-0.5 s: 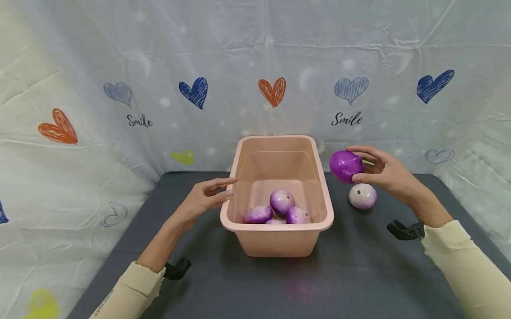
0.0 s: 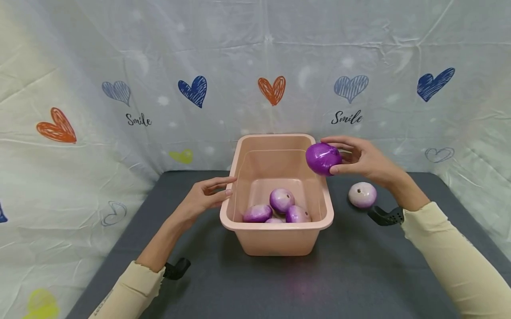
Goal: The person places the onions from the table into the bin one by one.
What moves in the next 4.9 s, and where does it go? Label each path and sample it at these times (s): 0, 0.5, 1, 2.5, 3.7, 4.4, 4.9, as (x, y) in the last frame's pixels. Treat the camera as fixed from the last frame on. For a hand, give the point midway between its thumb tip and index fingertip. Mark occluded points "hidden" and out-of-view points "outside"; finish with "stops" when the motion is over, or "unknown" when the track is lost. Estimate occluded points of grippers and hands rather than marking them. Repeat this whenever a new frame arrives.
dark purple onion: (323, 159) (308, 160) (278, 205) stops
pale white-purple onion: (363, 195) (363, 195) (363, 195) (363, 195) (361, 196) (363, 199) (378, 187)
right hand: (308, 156) (293, 157) (298, 159) (369, 183) (348, 190) (343, 195) (359, 184)

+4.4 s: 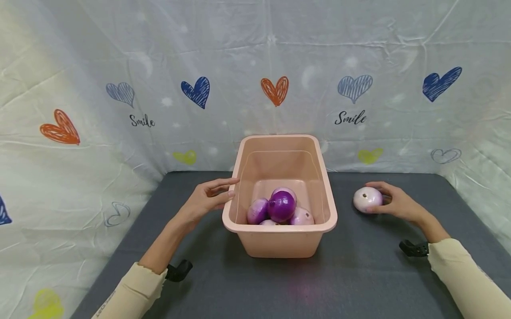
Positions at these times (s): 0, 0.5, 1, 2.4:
pale white-purple onion: (368, 199) (384, 187) (373, 175) (307, 152)
right hand: (348, 196) (364, 184) (356, 170) (293, 150)

